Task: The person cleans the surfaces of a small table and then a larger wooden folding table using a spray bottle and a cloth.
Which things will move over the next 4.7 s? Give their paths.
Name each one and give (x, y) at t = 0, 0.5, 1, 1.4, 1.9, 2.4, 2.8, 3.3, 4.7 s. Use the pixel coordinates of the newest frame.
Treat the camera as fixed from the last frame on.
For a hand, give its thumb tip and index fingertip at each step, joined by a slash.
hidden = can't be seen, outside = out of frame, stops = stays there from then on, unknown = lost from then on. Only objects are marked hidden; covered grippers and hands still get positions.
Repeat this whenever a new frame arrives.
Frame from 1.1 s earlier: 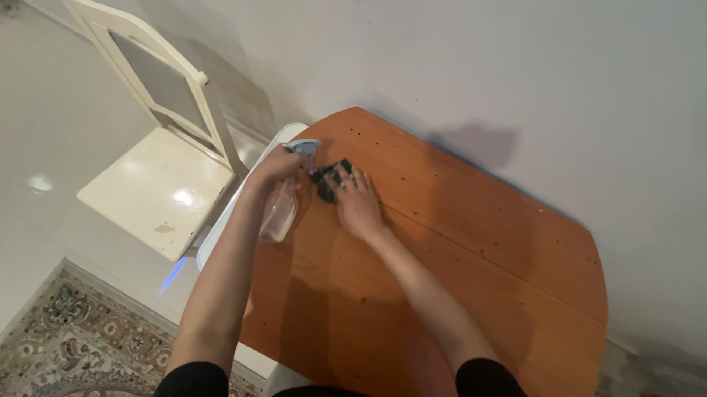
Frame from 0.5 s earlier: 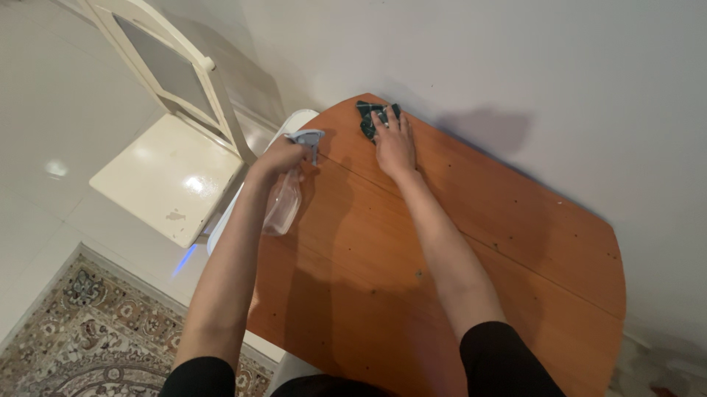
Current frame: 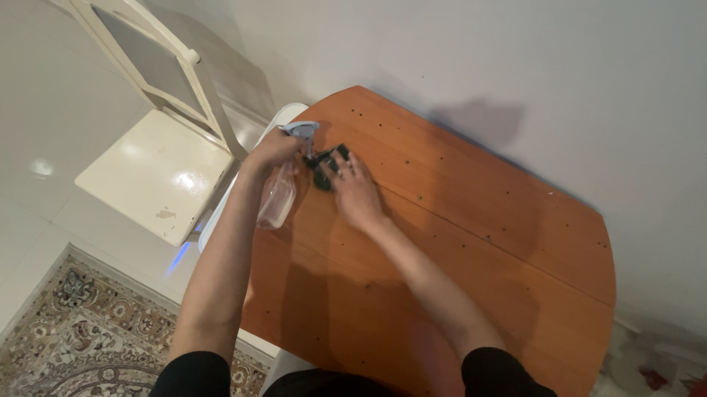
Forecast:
clear spray bottle with blue-grey trigger: (283, 179) (278, 179) (276, 182) (275, 180) (272, 180) (266, 181) (263, 184) stops
dark green cloth: (328, 167) (327, 163) (351, 113) (345, 125) (305, 187) (327, 137) (350, 105) (311, 153) (300, 143)
left hand: (303, 148)/(308, 144) (301, 146)/(307, 138) (299, 151)/(301, 148) (297, 149)/(301, 140) (293, 149)/(299, 136) (285, 147)/(291, 145) stops
right hand: (339, 189)/(324, 162) (338, 185)/(322, 160) (352, 129)/(348, 105) (348, 143)/(343, 119) (319, 215)/(302, 186) (332, 157)/(322, 135) (351, 125)/(348, 100) (321, 173)/(308, 146) (311, 159)/(295, 138)

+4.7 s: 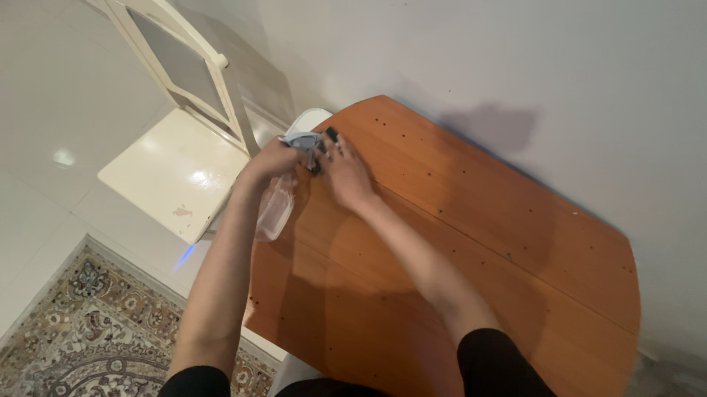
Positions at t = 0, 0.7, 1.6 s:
clear spray bottle with blue-grey trigger: (281, 190) (287, 186) (311, 183)
dark green cloth: (321, 151) (331, 162) (359, 174)
left hand: (303, 159)/(311, 156) (310, 156)/(316, 155) (335, 153)/(344, 140)
right hand: (331, 168)/(317, 145) (342, 182)/(323, 159) (368, 196)/(358, 169)

